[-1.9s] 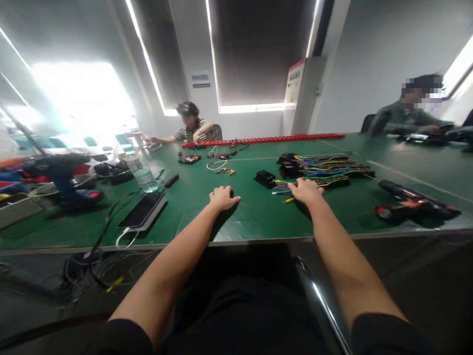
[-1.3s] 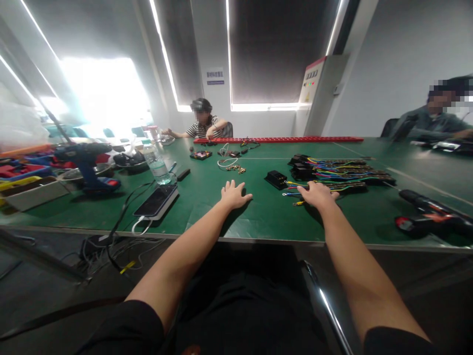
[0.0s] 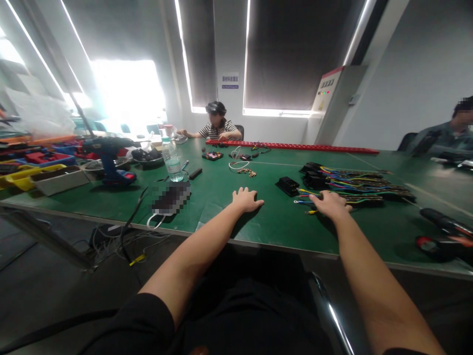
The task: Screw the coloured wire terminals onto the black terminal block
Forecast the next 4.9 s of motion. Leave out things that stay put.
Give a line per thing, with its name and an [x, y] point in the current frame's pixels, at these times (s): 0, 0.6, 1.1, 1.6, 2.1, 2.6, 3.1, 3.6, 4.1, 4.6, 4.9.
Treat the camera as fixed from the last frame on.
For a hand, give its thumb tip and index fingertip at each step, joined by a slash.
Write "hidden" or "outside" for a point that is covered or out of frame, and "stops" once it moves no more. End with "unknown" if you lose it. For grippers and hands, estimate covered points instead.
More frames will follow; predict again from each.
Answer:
black terminal block: [287, 185] [287, 185] [287, 185] [287, 185] [287, 185] [287, 185] [289, 186] [288, 190] [282, 193] [270, 193] [259, 191]
left hand: [265, 201]/[256, 194] [264, 202]/[256, 195] [260, 193]/[257, 190] [263, 205]/[265, 196] [262, 200]/[264, 194] [259, 193]/[262, 182] [280, 182]/[287, 175] [286, 186]/[291, 181] [283, 193]/[284, 184] [272, 194]/[270, 187] [262, 192]/[261, 185]
right hand: [310, 193]/[320, 196] [310, 194]/[319, 195] [304, 190]/[308, 181] [314, 197]/[315, 178] [312, 195]/[314, 185] [314, 194]/[316, 189] [324, 192]/[325, 191] [319, 197]/[319, 198] [314, 199]/[317, 200] [308, 195]/[310, 199] [298, 191]/[306, 198]

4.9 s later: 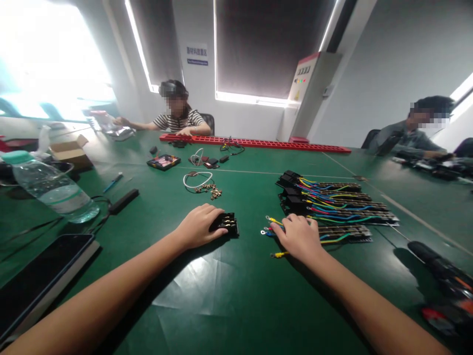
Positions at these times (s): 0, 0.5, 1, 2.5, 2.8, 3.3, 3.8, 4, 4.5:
black terminal block: [222, 225] [218, 227] [218, 227] [220, 227] [220, 228] [222, 234] [221, 234] [222, 235] [221, 241]
left hand: [225, 230]/[225, 216] [220, 231]/[221, 216] [219, 232]/[220, 216] [222, 231]/[225, 213] [222, 232]/[224, 215] [222, 236]/[227, 220] [223, 236]/[227, 220] [223, 236]/[228, 220] [216, 246]/[224, 226]
right hand: [273, 223]/[283, 228] [282, 227]/[290, 232] [292, 227]/[301, 228] [285, 227]/[291, 231] [280, 228]/[286, 232] [280, 229]/[284, 222] [280, 231]/[283, 233] stops

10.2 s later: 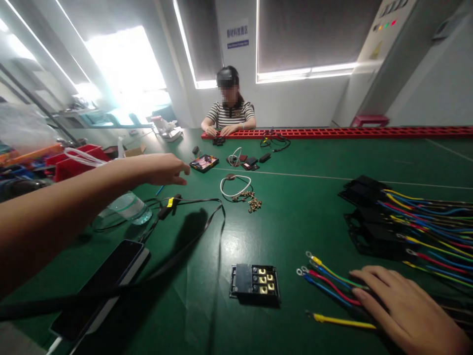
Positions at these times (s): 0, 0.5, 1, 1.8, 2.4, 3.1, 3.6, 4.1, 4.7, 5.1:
black terminal block: [254, 283] [254, 283] [260, 283] [257, 274] [256, 273] [257, 273] [257, 271] [257, 271] [251, 266] [249, 266]
heating element with coloured wires: [403, 301] [402, 299] [429, 313] [417, 308] [418, 309] [419, 308] [405, 306] [394, 306] [385, 306] [384, 305]
right hand: [356, 289]/[347, 276] [358, 288]/[352, 274] [356, 282]/[352, 271] [358, 308]/[350, 275] [355, 305]/[349, 275] [353, 303]/[348, 273] [346, 303]/[337, 272] [338, 308]/[331, 269] [328, 309]/[320, 269] [329, 312]/[321, 269]

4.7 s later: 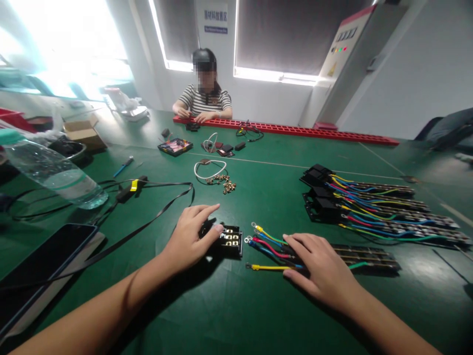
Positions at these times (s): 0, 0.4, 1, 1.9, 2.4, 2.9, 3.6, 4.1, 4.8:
heating element with coloured wires: [325, 255] [324, 255] [324, 255] [325, 255] [325, 256] [325, 256] [324, 254] [324, 254] [317, 247]
left hand: [219, 224]/[218, 207] [230, 206]/[228, 190] [217, 197]/[227, 188] [216, 202]/[220, 200] [208, 215]/[209, 216] [208, 214]/[205, 217] [209, 211]/[210, 210] [218, 230]/[221, 224] [223, 233]/[228, 231]
right hand: [287, 267]/[283, 237] [288, 269]/[283, 237] [289, 268]/[284, 237] [289, 267]/[284, 237] [290, 266]/[284, 237] [289, 265]/[283, 237] [290, 265]/[283, 237] [290, 264]/[282, 237] [282, 257]/[278, 233]

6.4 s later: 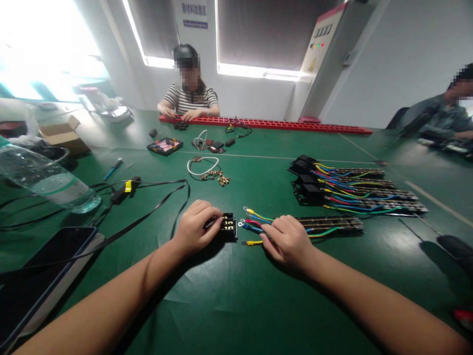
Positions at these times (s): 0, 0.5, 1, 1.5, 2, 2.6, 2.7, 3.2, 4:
left hand: [220, 218]/[221, 219] [221, 217]/[222, 218] [219, 217]/[220, 218] [214, 214]/[214, 215] [213, 212]/[208, 209] [214, 213]/[215, 212] [216, 215]/[218, 214] [221, 217]/[223, 216] [222, 218]/[224, 216]
right hand: [263, 234]/[264, 232] [264, 237]/[266, 239] [260, 250]/[268, 254] [255, 259]/[263, 264] [254, 264]/[263, 268] [253, 258]/[253, 255] [253, 263]/[251, 259] [251, 276]/[255, 273] [256, 234]/[256, 232]

